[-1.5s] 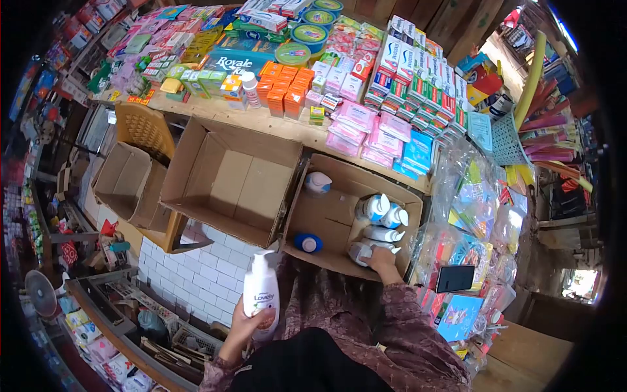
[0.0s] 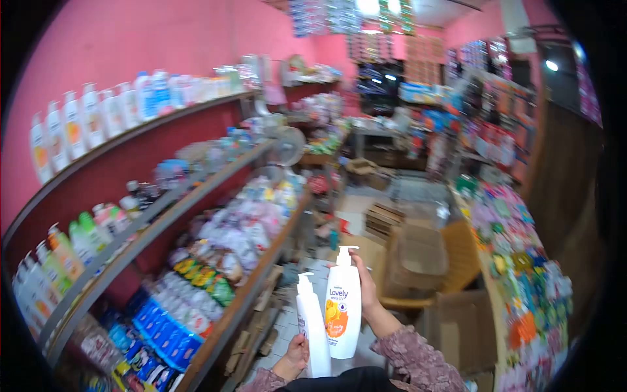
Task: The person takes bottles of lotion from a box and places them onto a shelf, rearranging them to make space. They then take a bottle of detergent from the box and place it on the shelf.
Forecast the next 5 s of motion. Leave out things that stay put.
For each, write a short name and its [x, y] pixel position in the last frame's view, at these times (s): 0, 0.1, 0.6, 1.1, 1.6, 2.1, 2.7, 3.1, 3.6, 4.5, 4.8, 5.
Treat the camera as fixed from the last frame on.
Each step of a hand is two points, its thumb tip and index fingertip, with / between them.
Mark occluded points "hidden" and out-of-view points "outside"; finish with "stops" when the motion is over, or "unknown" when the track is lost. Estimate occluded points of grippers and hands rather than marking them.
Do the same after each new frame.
white Lovely lotion pump bottle, brown label: [312, 330] [275, 322] [164, 300] [122, 268] [13, 173] [15, 170] [18, 170] [20, 168] stops
white Lovely lotion pump bottle, orange label: [343, 308] [289, 293] [153, 259] [124, 212] [51, 130] [37, 149] stops
left hand: [294, 334]/[312, 338] [263, 326]/[271, 338] [165, 308]/[171, 315] [126, 267]/[121, 264] unknown
right hand: [356, 266]/[348, 251] [295, 279]/[300, 254] [166, 284]/[162, 244] [136, 224]/[127, 188] [52, 144]/[63, 105] [37, 158]/[44, 123] [43, 170]/[37, 141] [45, 167]/[36, 155] [41, 170]/[38, 167] stops

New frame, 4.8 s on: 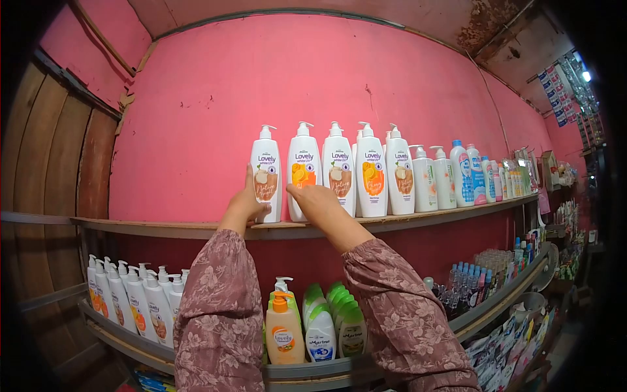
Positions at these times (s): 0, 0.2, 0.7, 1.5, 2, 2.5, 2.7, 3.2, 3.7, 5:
left hand: [267, 209]/[245, 164] [267, 209]/[245, 164] [271, 213]/[246, 170] [404, 210]/[405, 176] unknown
right hand: [304, 201]/[295, 190] [303, 201]/[294, 189] [345, 187]/[330, 171] unknown

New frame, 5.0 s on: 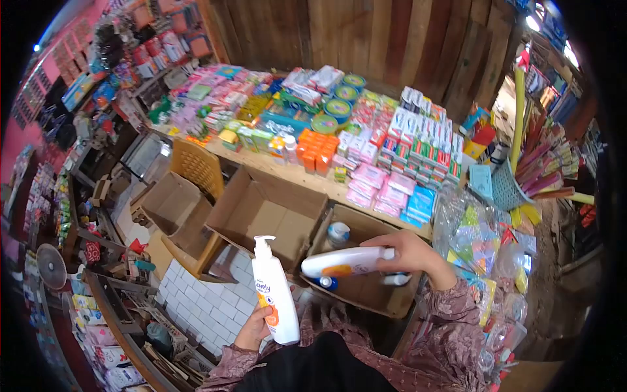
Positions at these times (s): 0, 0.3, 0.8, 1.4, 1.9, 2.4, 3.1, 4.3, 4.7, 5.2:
white Lovely lotion pump bottle, orange label: [275, 296] [249, 313] outside outside hidden hidden hidden hidden hidden hidden
white Lovely lotion pump bottle, orange label: [343, 263] [264, 286] [118, 375] hidden hidden hidden hidden hidden hidden hidden
left hand: [271, 310]/[279, 281] [252, 329]/[256, 298] outside/[166, 379] outside unknown
right hand: [378, 266]/[366, 248] [269, 278]/[247, 259] [139, 386]/[112, 364] unknown

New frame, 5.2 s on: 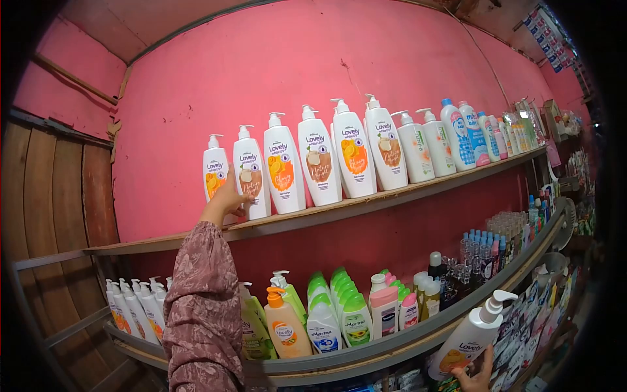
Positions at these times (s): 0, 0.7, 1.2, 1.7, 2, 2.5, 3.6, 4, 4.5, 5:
white Lovely lotion pump bottle, orange label: [218, 178] [218, 178] [218, 178] [218, 184] [221, 184] hidden hidden [234, 177] stops
white Lovely lotion pump bottle, orange label: [469, 341] [474, 341] [470, 346] [441, 311] [254, 181] [212, 181] [215, 185] [221, 181] stops
left hand: [251, 199]/[228, 165] [254, 199]/[232, 167] [255, 200]/[234, 169] [216, 196]/[202, 179] [217, 209]/[204, 183] [206, 185]/[203, 180] [224, 192]/[209, 193] [224, 192]/[208, 195] [223, 196]/[206, 197] [227, 198]/[210, 195]
right hand: [454, 370]/[480, 341] [458, 370]/[483, 344] [454, 374]/[480, 348] [432, 349]/[467, 297] [294, 231]/[316, 169] [208, 196]/[225, 170] [226, 210]/[226, 186] [210, 223]/[231, 222] [195, 232]/[223, 217] [194, 230]/[224, 215]

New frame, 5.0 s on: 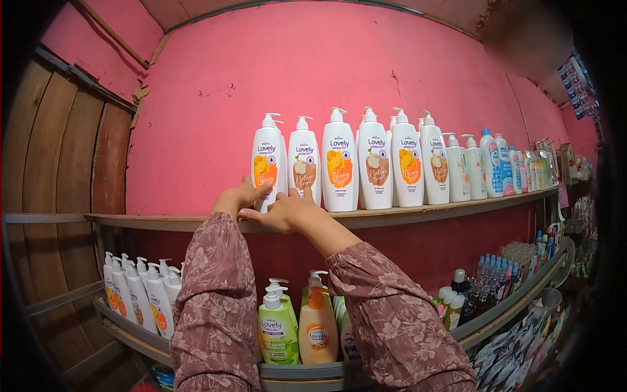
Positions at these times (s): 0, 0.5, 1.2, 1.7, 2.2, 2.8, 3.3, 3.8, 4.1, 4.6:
white Lovely lotion pump bottle, orange label: [268, 167] [268, 164] [255, 149] hidden hidden hidden hidden hidden hidden hidden
left hand: [271, 185]/[247, 179] [269, 189]/[246, 180] [449, 345]/[462, 327] unknown
right hand: [242, 214]/[270, 203] [248, 205]/[271, 201] outside unknown

